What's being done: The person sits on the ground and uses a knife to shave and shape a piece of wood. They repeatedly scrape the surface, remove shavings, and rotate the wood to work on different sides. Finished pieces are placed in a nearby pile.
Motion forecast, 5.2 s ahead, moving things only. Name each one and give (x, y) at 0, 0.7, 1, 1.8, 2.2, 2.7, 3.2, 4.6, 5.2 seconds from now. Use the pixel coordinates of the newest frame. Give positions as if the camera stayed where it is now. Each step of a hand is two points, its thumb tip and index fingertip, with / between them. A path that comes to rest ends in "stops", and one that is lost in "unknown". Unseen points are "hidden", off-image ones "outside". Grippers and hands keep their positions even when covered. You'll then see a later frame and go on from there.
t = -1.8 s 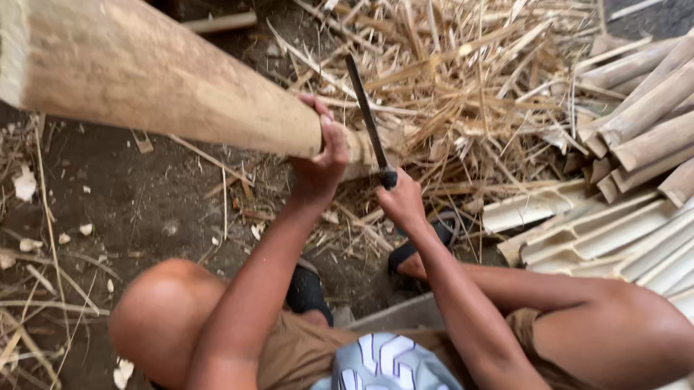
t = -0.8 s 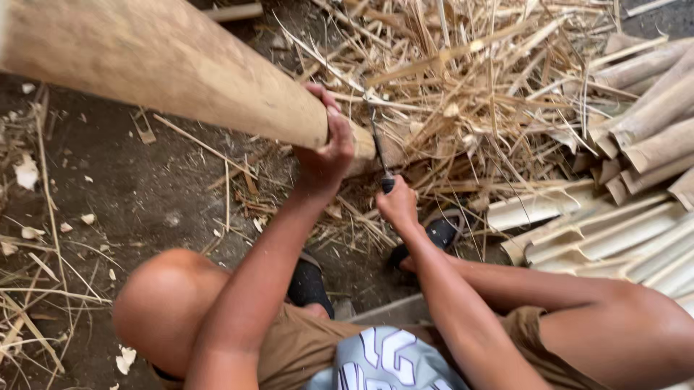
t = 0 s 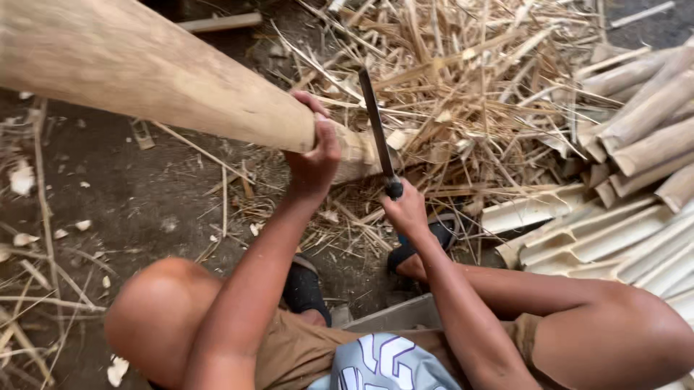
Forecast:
long machete knife with dark handle: (382, 146) (399, 108) (385, 155) (438, 141) (382, 166) (382, 181) (380, 173) (344, 170) (375, 170)
split bamboo piece with shaved edges: (271, 117) (274, 116) (274, 121) (227, 161) (274, 203) (272, 210) (222, 102) (207, 200) (224, 206)
left hand: (331, 123)/(310, 96) (331, 124)/(309, 101) (336, 125)/(318, 104) (258, 154)/(253, 148) (272, 202)/(287, 215) (310, 195)/(305, 166) (282, 133)/(261, 97) (201, 190)/(140, 171) (213, 212)/(165, 180)
right hand: (383, 199)/(390, 194) (388, 184)/(395, 185) (385, 198)/(390, 196) (419, 189)/(425, 188) (377, 205)/(385, 204) (373, 215)/(380, 216) (371, 213)/(375, 208) (364, 233)/(366, 219) (382, 211)/(386, 207)

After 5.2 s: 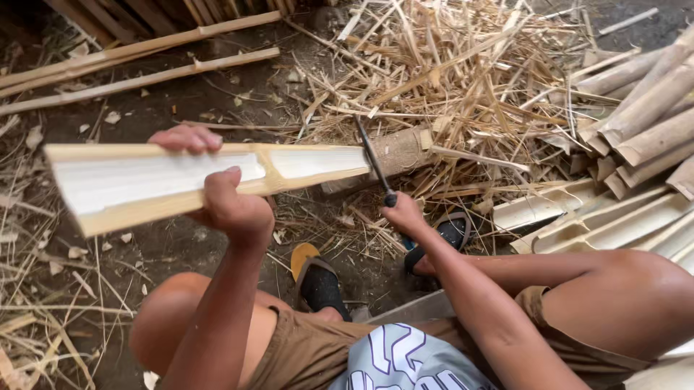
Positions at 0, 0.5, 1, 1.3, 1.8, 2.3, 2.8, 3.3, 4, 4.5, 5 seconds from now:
long machete knife with dark handle: (378, 173) (356, 183) (366, 167) (351, 181) (377, 173) (307, 165) (346, 174) (349, 169) (306, 173) (377, 164) (347, 178)
split bamboo piece with shaved edges: (239, 171) (238, 166) (230, 162) (231, 165) (229, 162) (291, 197) (275, 197) (259, 185) (264, 192) (256, 166) (238, 167)
left hand: (230, 177)/(194, 148) (227, 169)/(184, 137) (208, 163)/(161, 126) (212, 173)/(165, 135) (203, 159)/(156, 119) (256, 220)/(220, 193) (225, 218)/(187, 190) (206, 208)/(169, 180) (212, 211)/(171, 183) (199, 187)/(168, 158) (174, 155)/(193, 122)
right hand: (387, 211)/(391, 207) (358, 219)/(363, 208) (372, 218)/(377, 210) (373, 217)/(377, 207) (388, 212)/(396, 208) (358, 226)/(363, 213) (364, 234)/(369, 218) (366, 228)/(367, 219) (363, 218)/(369, 203) (382, 206)/(387, 202) (360, 213)/(366, 210)

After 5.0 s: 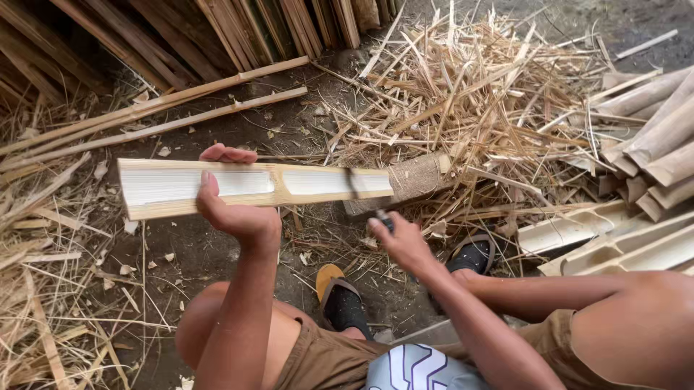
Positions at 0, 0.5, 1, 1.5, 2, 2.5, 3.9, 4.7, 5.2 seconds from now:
long machete knife with dark handle: (362, 195) (329, 199) (354, 201) (395, 192) (374, 195) (353, 203) (298, 190) (338, 199) (328, 184)
split bamboo piece with shaved edges: (258, 184) (243, 188) (237, 188) (228, 174) (233, 180) (242, 188) (227, 176) (248, 149) (235, 149)
left hand: (204, 175)/(220, 146) (177, 173)/(193, 152) (179, 182)/(191, 157) (154, 163)/(184, 137) (174, 157)/(201, 152) (184, 171)/(232, 165) (156, 154)/(184, 144) (271, 151)/(221, 128) (268, 145)/(212, 135)
right hand: (375, 228)/(382, 226) (357, 229)/(366, 231) (381, 229)/(390, 230) (403, 211)/(410, 222) (380, 221)/(390, 226) (369, 237)/(379, 244) (341, 246)/(349, 237) (370, 241)/(374, 243) (367, 246)/(371, 244)

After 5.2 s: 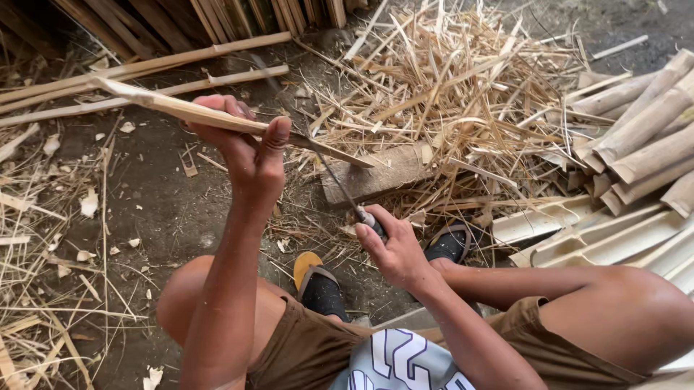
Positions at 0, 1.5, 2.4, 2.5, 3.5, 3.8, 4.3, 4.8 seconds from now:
long machete knife with dark handle: (331, 173) (395, 193) (385, 154) (371, 173) (392, 94) (380, 156) (463, 79) (398, 111)
split bamboo piece with shaved edges: (249, 127) (253, 108) (256, 125) (253, 127) (261, 112) (266, 113) (281, 115) (286, 115)
left hand: (282, 126)/(227, 111) (246, 85)/(172, 88) (284, 118)/(271, 104) (286, 118)/(271, 103) (292, 116)/(277, 102) (311, 113)/(296, 98) (318, 114)/(301, 96) (321, 119)/(300, 96)
right hand: (367, 236)/(369, 235) (398, 212)/(403, 221) (381, 212)/(388, 200) (377, 217)/(381, 207) (386, 157)/(394, 156) (384, 186)/(388, 182) (412, 149)/(422, 147) (397, 164)/(405, 165)

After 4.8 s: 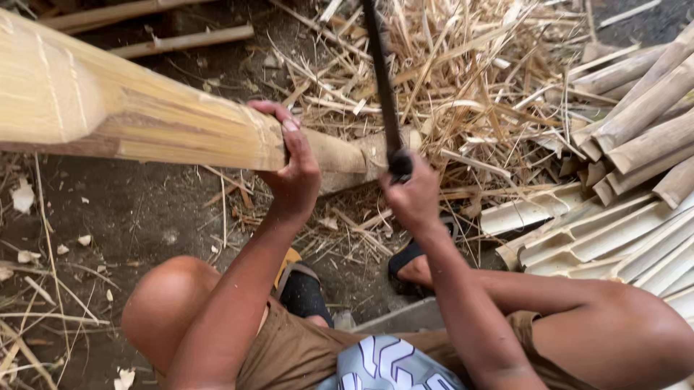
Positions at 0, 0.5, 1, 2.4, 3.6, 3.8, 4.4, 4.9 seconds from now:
long machete knife with dark handle: (387, 103) (377, 143) (376, 158) (379, 136) stops
split bamboo piece with shaved edges: (249, 138) (273, 123) (269, 127) (262, 98) outside outside stops
thick split bamboo piece with white interior: hidden hidden hidden hidden outside outside (687, 324) (680, 236)
left hand: (296, 130)/(267, 103) (326, 126)/(298, 97) (323, 127)/(303, 102) (271, 87)/(290, 96) (647, 211)/(631, 192) (631, 237)/(620, 227) (610, 323)/(610, 307) (667, 214)/(637, 222)
right hand: (385, 170)/(394, 169) (383, 201)/(387, 196) (379, 203)/(388, 199) (363, 206)/(378, 169) (633, 202)/(642, 221) (618, 242)/(640, 246) (574, 319)/(645, 349) (548, 272)/(627, 287)

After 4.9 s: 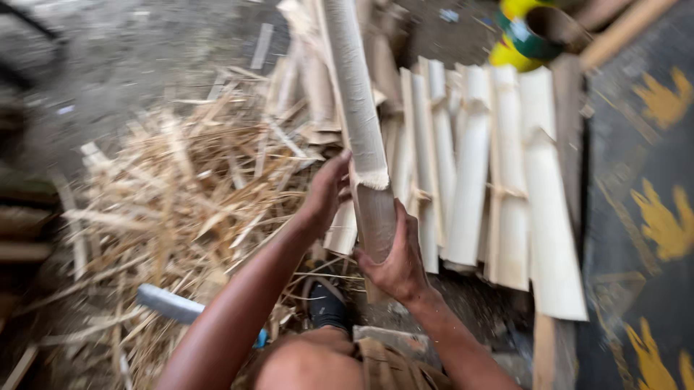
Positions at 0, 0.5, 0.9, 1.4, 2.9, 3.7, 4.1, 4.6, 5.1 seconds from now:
long machete knife with dark handle: (184, 310) (184, 310) (184, 310) (207, 315) outside (212, 358) outside outside outside
thick split bamboo piece with white interior: (367, 152) outside outside outside outside outside outside outside outside
left hand: (345, 150)/(362, 155) outside outside outside outside outside outside outside outside
right hand: (353, 255)/(399, 201) outside/(163, 370) outside/(208, 376) (249, 321)/(258, 313) outside (260, 352)/(259, 336) outside outside outside

